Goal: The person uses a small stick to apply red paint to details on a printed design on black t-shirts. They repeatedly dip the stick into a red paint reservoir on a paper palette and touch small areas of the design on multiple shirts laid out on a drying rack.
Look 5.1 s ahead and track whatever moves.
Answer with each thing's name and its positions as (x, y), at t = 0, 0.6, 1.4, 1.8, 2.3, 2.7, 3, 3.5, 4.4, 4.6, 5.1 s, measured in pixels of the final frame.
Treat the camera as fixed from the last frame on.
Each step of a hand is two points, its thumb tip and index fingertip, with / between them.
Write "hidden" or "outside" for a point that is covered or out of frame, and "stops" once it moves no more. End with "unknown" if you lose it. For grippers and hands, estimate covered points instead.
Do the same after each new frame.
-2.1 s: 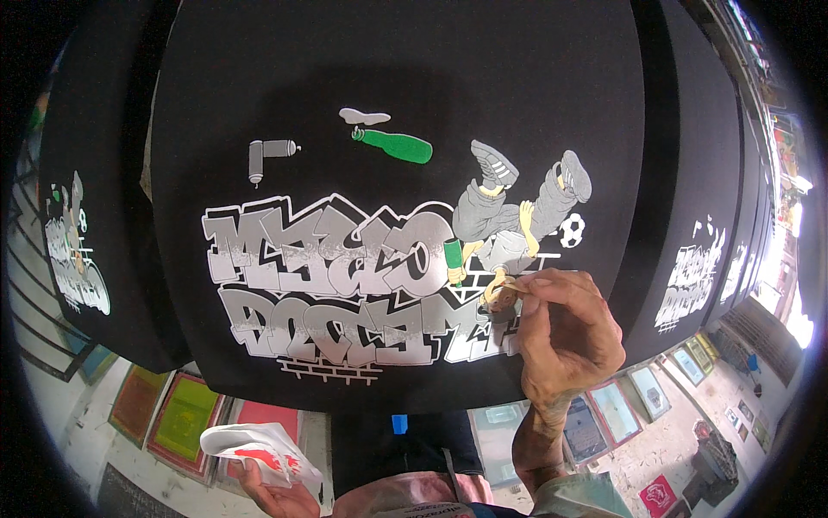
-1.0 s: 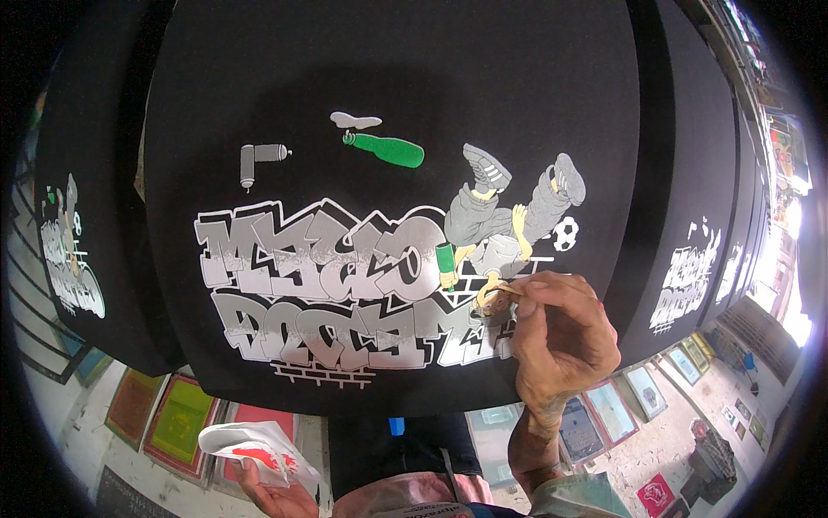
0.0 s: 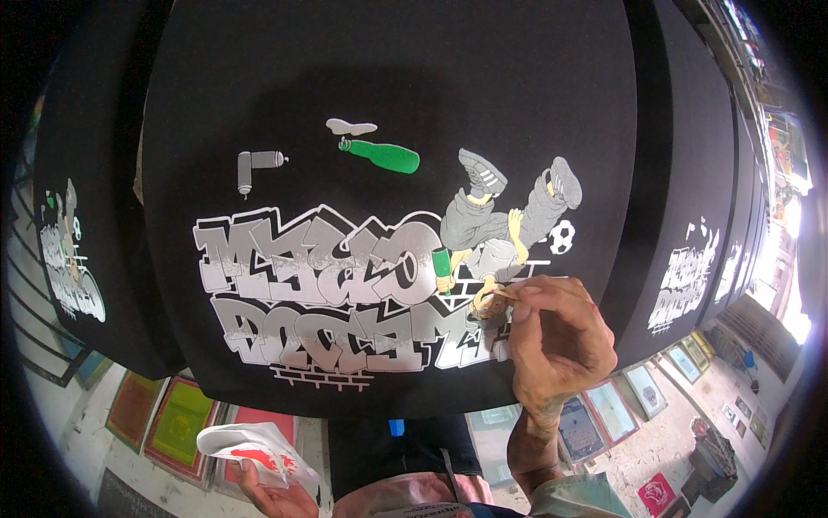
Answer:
white paper palette with red paint: (257, 455) (257, 454) (256, 452) (263, 456) outside outside outside (261, 476) (280, 452) stops
small wooden stick: (506, 294) (505, 293) (505, 293) (546, 330) outside outside outside (581, 387) (514, 288) stops
left hand: (235, 470)/(233, 444) (234, 471)/(231, 444) (234, 470)/(231, 443) (244, 477)/(240, 445) outside/(238, 513) outside outside (248, 504)/(237, 473) (271, 474)/(269, 452) stops
right hand: (521, 307)/(529, 291) (520, 306)/(528, 292) (521, 307)/(528, 292) (543, 349)/(559, 337) outside outside outside (584, 398)/(592, 382) (532, 300)/(537, 290) stops

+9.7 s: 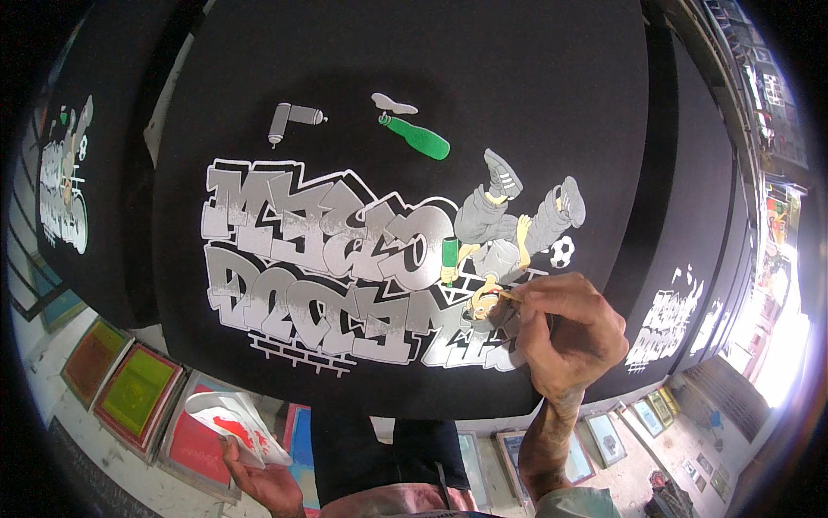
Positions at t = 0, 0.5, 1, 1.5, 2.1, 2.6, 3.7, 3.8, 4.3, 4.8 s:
white paper palette with red paint: (237, 427) (236, 426) (238, 426) (237, 428) (307, 482) outside (358, 489) (358, 486) (375, 463) (383, 458)
small wooden stick: (510, 295) (509, 295) (508, 295) (507, 297) (303, 495) outside (532, 272) (525, 267) (510, 275) (506, 279)
left hand: (223, 446)/(226, 424) (222, 449)/(225, 424) (223, 447)/(226, 424) (229, 453)/(229, 430) (285, 500)/(282, 476) outside/(324, 513) (365, 509)/(357, 488) (365, 507)/(357, 485) (379, 485)/(374, 463) (387, 480)/(381, 458)
right hand: (527, 308)/(534, 296) (525, 306)/(532, 297) (524, 308)/(532, 297) (531, 306)/(538, 298) (331, 505)/(313, 507) outside (557, 271)/(554, 264) (553, 267)/(551, 260) (531, 277)/(535, 269) (527, 283)/(533, 272)

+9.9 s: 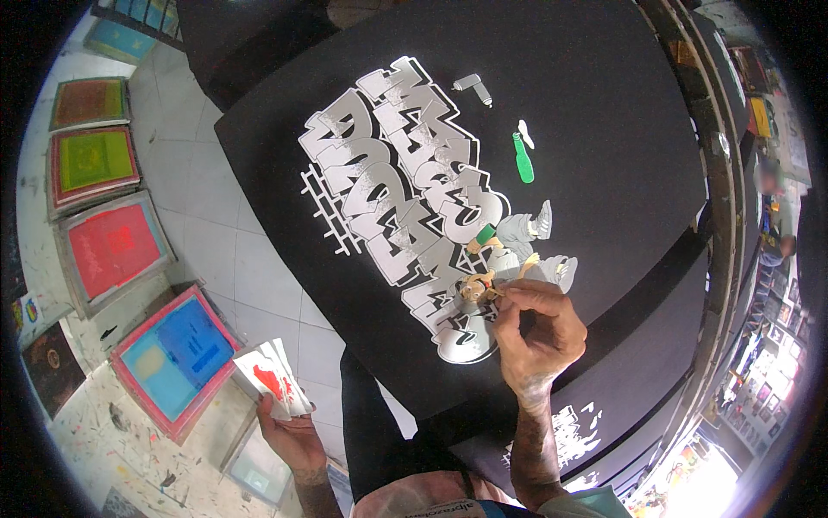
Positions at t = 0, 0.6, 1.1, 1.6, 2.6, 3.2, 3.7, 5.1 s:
white paper palette with red paint: (272, 378) (264, 390) (270, 397) (257, 408) (275, 448) (201, 402) (202, 303) (213, 251)
small wooden stick: (494, 290) (487, 281) (488, 278) (486, 277) (438, 484) (534, 424) (497, 292) (488, 296)
left hand: (263, 399)/(266, 379) (256, 413)/(256, 392) (259, 420)/(262, 399) (257, 425)/(263, 406) (263, 461)/(270, 444) (198, 426)/(204, 403) (186, 324)/(200, 308) (198, 260)/(214, 250)
right hand: (508, 302)/(514, 294) (504, 291)/(507, 283) (504, 287)/(507, 280) (530, 280)/(530, 278) (454, 492)/(452, 482) (546, 437)/(548, 422) (506, 308)/(516, 304) (491, 319)/(507, 312)

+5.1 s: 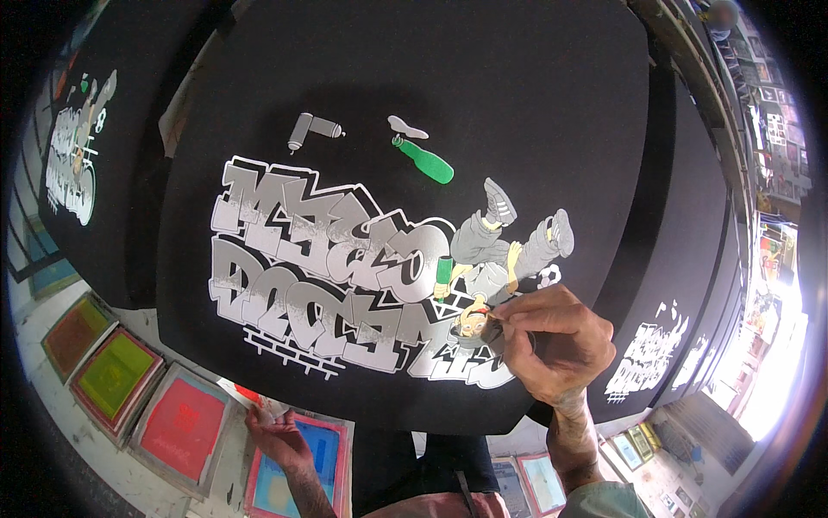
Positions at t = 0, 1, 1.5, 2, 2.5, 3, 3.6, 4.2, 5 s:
white paper palette with red paint: (252, 396) (251, 398) (256, 398) (258, 397) (271, 404) (354, 442) (406, 468) (413, 449) (447, 442)
small wooden stick: (490, 313) (491, 315) (491, 314) (490, 315) (631, 333) (727, 352) (699, 361) hidden hidden
left hand: (247, 413)/(253, 393) (253, 408)/(257, 393) (256, 408)/(261, 394) (259, 408)/(264, 395) (267, 430)/(270, 408) (358, 469)/(349, 446) (421, 481)/(404, 461) (419, 459)/(407, 434) (450, 456)/(436, 428)
right hand: (509, 331)/(519, 320) (508, 331)/(519, 319) (509, 331)/(520, 320) (507, 331)/(518, 320) (638, 341)/(634, 333) (731, 355)/(729, 349) (703, 359)/(705, 355) (612, 506)/(601, 507) (672, 479)/(667, 476)

